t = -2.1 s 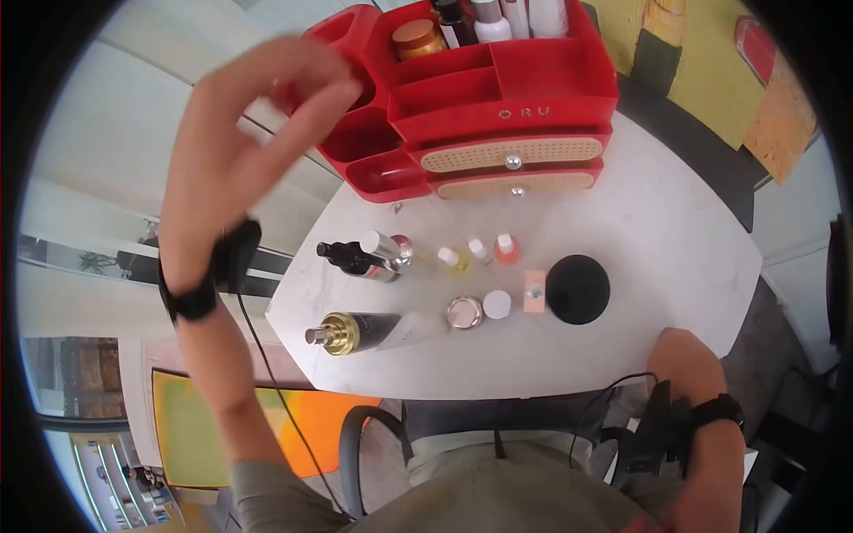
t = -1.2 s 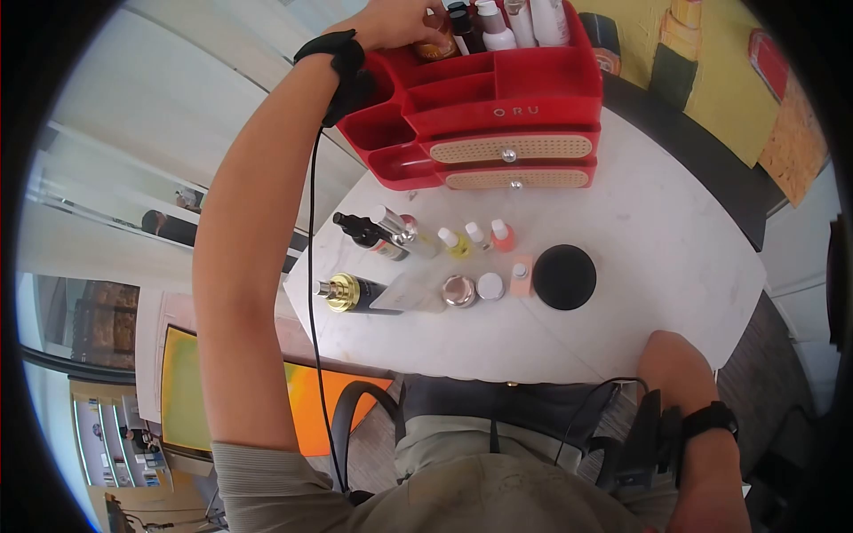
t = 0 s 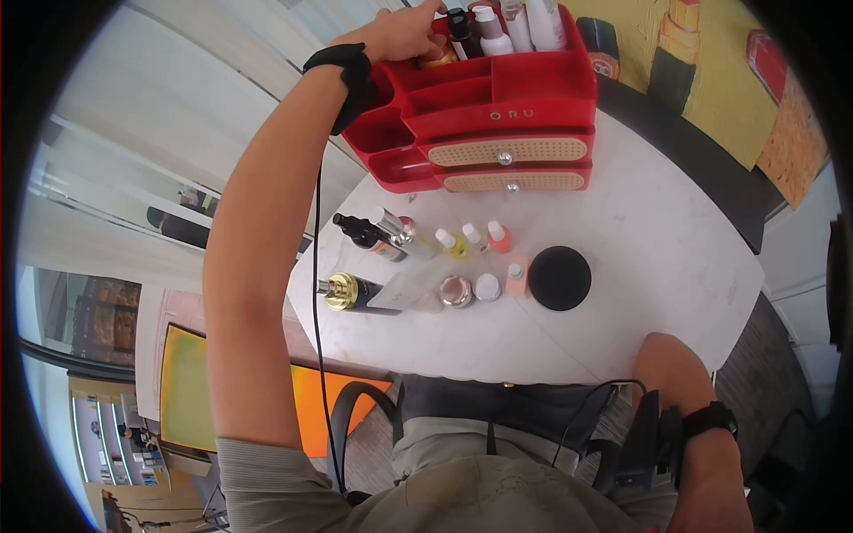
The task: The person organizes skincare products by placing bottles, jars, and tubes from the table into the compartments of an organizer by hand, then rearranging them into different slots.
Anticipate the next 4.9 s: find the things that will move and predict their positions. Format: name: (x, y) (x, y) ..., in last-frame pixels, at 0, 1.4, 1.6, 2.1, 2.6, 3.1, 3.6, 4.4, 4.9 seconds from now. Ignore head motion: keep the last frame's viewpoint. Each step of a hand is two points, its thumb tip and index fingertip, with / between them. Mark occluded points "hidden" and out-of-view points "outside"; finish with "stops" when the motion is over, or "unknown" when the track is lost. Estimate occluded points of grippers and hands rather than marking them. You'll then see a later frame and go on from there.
pink bottle with brown cap: hidden hidden hidden hidden hidden outside (478, 16) hidden hidden
left hand: (435, 51)/(439, 14) (451, 25)/(442, 21) (461, 3)/(454, 4) outside (463, 12)/(459, 8) outside outside outside (497, 4)/outside

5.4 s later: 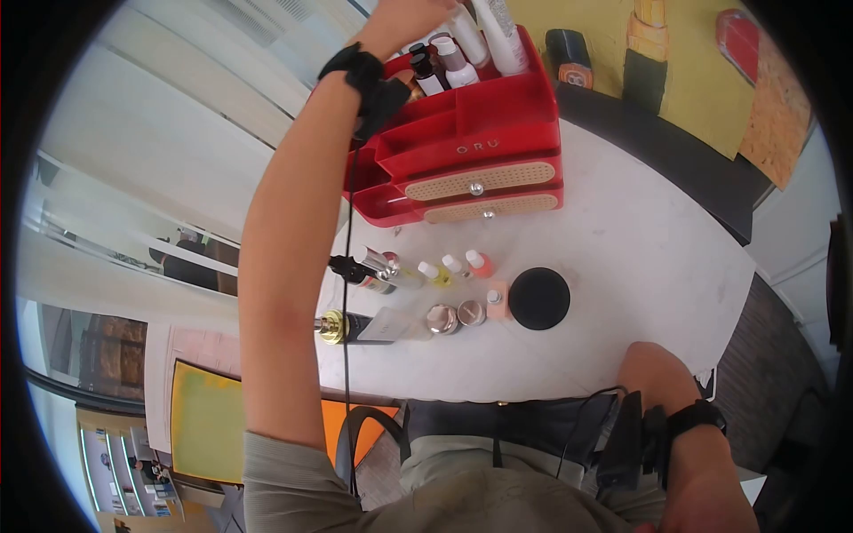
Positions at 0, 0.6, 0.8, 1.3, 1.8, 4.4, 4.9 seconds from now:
beige foundation bottle: (497, 300) (497, 300) (497, 300) (497, 300) (497, 300) (435, 300) (384, 243)
slim pale cosmetic tube: (469, 36) (479, 56) (476, 54) (476, 54) (476, 54) hidden hidden
left hand: (450, 4)/outside (468, 18)/(465, 13) (489, 19)/(479, 16) outside outside (254, 453)/(241, 424) unknown
right hand: outside outside outside outside outside (477, 302)/(476, 277) unknown

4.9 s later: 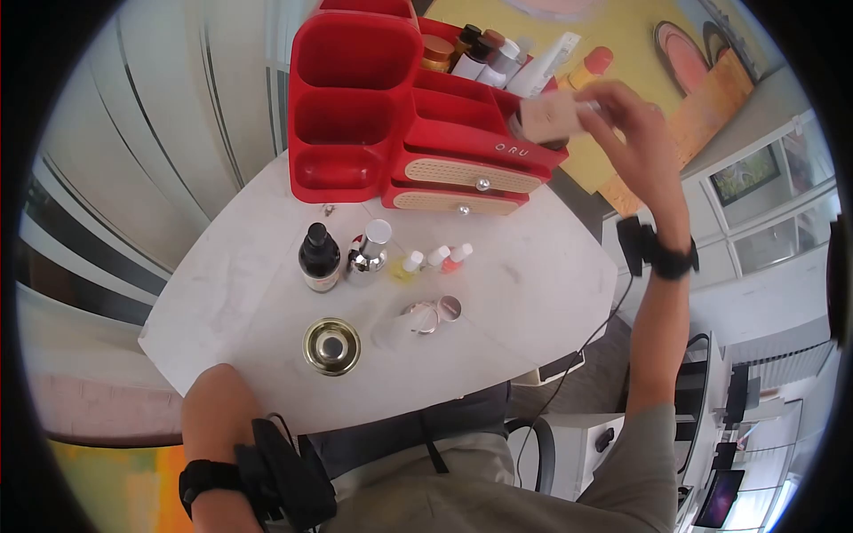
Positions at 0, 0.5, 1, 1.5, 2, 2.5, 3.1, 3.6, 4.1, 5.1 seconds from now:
yellow nail polish bottle: (407, 265) (407, 265) (407, 265) (407, 265) (407, 265) (407, 265) (400, 270) (441, 67) (433, 75) (433, 75)
clear nail polish bottle: (435, 259) (435, 259) (435, 259) (435, 259) (435, 258) (460, 77) (450, 74) stops
pink nail polish bottle: (454, 259) (454, 259) (489, 199) (481, 87) (474, 81) stops
beige foundation bottle: (489, 224) (505, 114) (505, 114) (505, 114) (505, 114) (505, 114) (505, 114) (505, 114) (505, 114) hidden
cream jar with shiny silver lid: (422, 317) (422, 317) (422, 317) (422, 317) (422, 317) (422, 317) (422, 317) (422, 317) (422, 317) (435, 104)

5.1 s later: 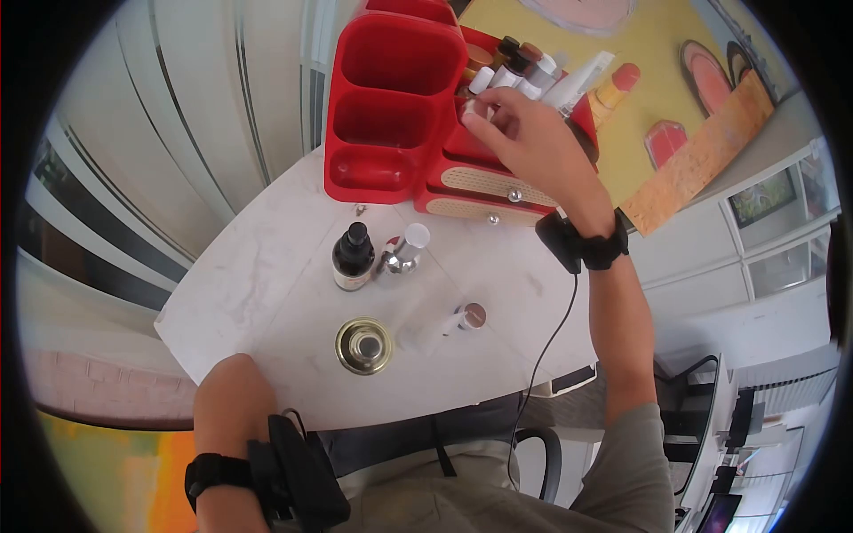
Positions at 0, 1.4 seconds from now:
small jar with flat silver lid: (472, 316) (505, 131)
right hand: (471, 124)/(490, 112) (508, 130)/(512, 112)

